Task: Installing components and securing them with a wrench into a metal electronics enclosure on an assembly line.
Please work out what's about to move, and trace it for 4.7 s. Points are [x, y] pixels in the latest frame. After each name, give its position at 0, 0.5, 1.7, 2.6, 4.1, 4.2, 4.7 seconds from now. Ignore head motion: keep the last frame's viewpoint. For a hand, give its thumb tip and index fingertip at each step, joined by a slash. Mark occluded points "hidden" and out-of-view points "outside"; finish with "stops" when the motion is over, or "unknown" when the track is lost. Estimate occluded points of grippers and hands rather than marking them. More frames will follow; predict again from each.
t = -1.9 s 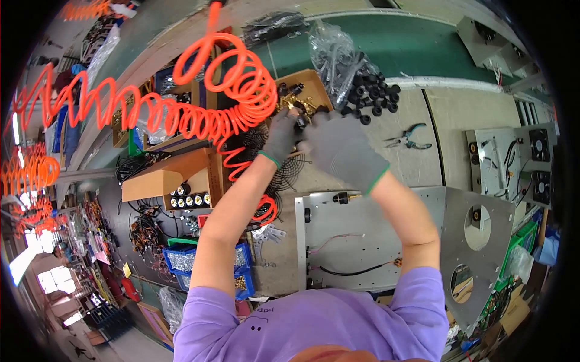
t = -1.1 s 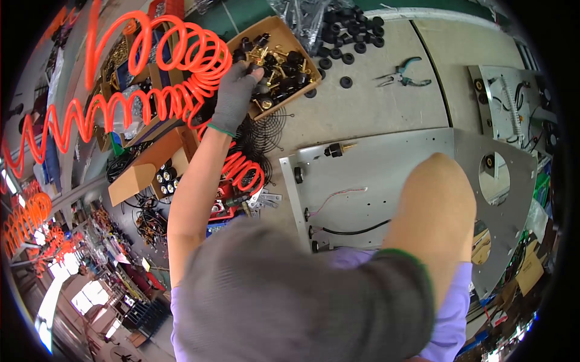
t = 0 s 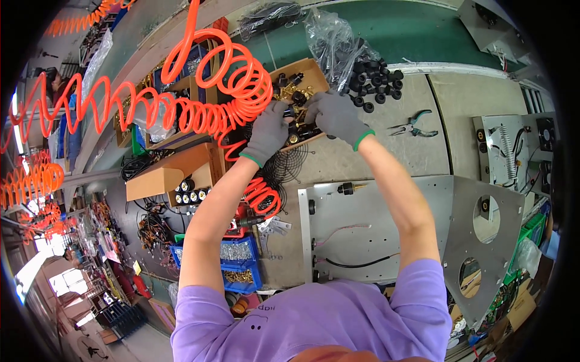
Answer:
left hand: [288, 118]/[287, 102] [285, 117]/[286, 102] [282, 121]/[286, 105] [291, 108]/[289, 92] [279, 114]/[276, 102] [294, 128]/[296, 115] [293, 135]/[297, 125]
right hand: [324, 111]/[313, 111] [318, 117]/[305, 117] [316, 107]/[308, 113] [318, 120]/[308, 106] [332, 103]/[329, 95] [338, 121]/[336, 114] [344, 140]/[341, 134]

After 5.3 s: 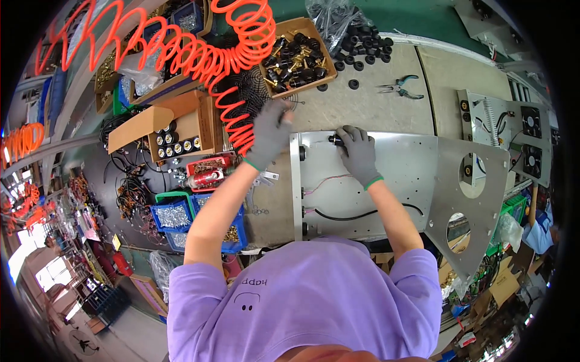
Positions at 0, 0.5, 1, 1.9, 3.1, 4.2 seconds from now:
black knob valve with brass stem: [338, 139] [316, 188] [312, 212] [310, 218] [298, 205] [294, 164]
left hand: [289, 114]/[290, 105] [310, 191]/[317, 172] [312, 216]/[310, 200] [306, 218]/[306, 203] [295, 208]/[293, 192] [287, 163]/[290, 162]
right hand: [341, 151]/[338, 133] [320, 187]/[319, 175] [327, 205]/[325, 193] [325, 212]/[324, 204] [314, 202]/[312, 188] [317, 175]/[316, 165]

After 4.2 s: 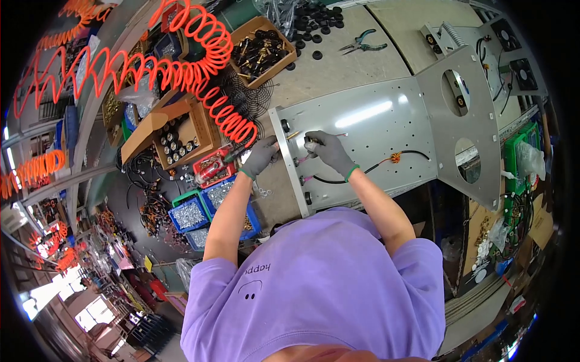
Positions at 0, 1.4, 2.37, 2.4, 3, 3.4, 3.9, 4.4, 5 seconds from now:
black knob valve with brass stem: [285, 140] [292, 139] [294, 137] [294, 137] [297, 140] [302, 135] hidden hidden hidden
left hand: [279, 142]/[283, 141] [281, 145]/[284, 138] [296, 141]/[282, 141] [296, 141]/[282, 142] [299, 146]/[283, 143] [302, 148]/[285, 142] [320, 144]/[307, 135] [314, 142]/[299, 137] [319, 141]/[317, 135]
right hand: [307, 144]/[307, 137] [296, 144]/[292, 135] [305, 136]/[298, 133] [306, 137]/[299, 133] [302, 135]/[298, 132] [304, 134]/[303, 132] [238, 157]/[230, 150] [231, 149]/[226, 139] [234, 167]/[237, 166]

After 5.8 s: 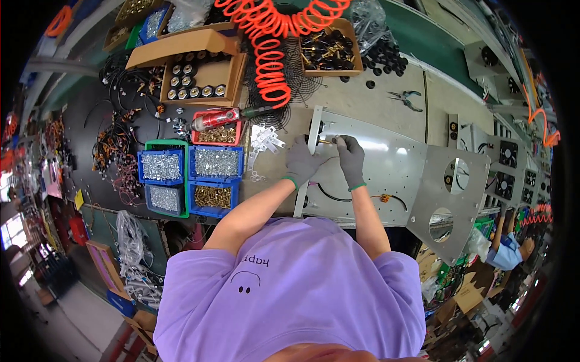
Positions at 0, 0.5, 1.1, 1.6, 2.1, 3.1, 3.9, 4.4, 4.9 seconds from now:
black knob valve with brass stem: [320, 141] [317, 141] [317, 141] [320, 142] [322, 141] [316, 140] [313, 140] [306, 138] [308, 134]
left hand: [316, 155]/[304, 139] [312, 153]/[300, 138] [311, 153]/[299, 139] [314, 152]/[301, 138] [316, 154]/[303, 138] [310, 152]/[297, 139] [310, 153]/[299, 140] [305, 151]/[294, 135] [304, 146]/[295, 127]
right hand: [338, 139]/[337, 138] [325, 144]/[324, 140] [338, 132]/[325, 132] [330, 143]/[327, 136] [328, 143]/[323, 140] [339, 137]/[332, 133] [315, 141]/[314, 140] [304, 143]/[307, 140] [362, 208]/[362, 202]

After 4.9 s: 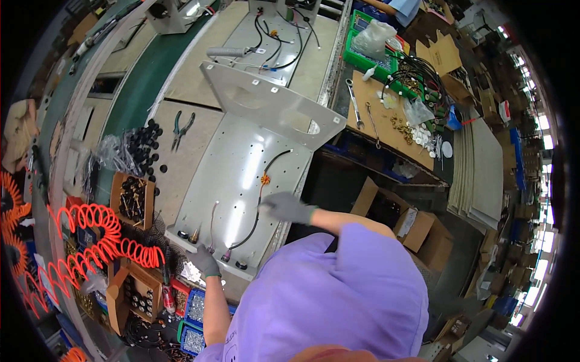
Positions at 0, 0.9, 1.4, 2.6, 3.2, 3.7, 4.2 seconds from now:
black knob valve with brass stem: [195, 236] [197, 235] [200, 232] [203, 227] stops
steel combination wrench: [354, 102] [368, 108] [380, 112] [211, 195] [216, 211] [209, 205] [227, 200]
left hand: [202, 245]/[188, 244] [203, 245]/[187, 247] [206, 240]/[196, 244] [212, 236]/[201, 241] stops
right hand: [265, 212]/[263, 206] [356, 122]/[362, 126] [376, 102]/[369, 96] [198, 216]/[199, 214] [199, 232]/[200, 230] [199, 233]/[197, 229] [210, 226]/[207, 219]

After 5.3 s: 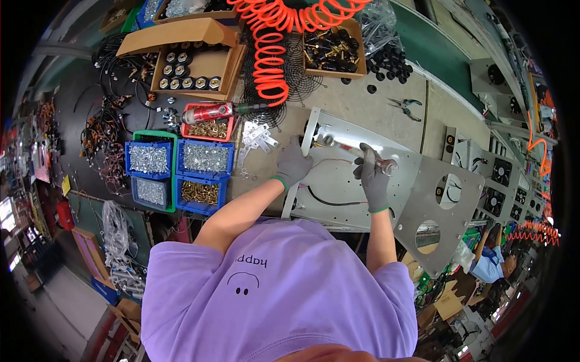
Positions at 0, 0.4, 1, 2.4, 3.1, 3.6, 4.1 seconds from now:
steel combination wrench: [359, 154] [360, 151] [325, 161] [317, 183] [344, 154] [332, 171] [340, 124]
right hand: [369, 150]/[363, 146] [354, 146]/[351, 147] [315, 139]/[313, 145] [316, 169]/[323, 160] [335, 132]/[335, 123] [332, 140]/[333, 136] [340, 121]/[339, 120]

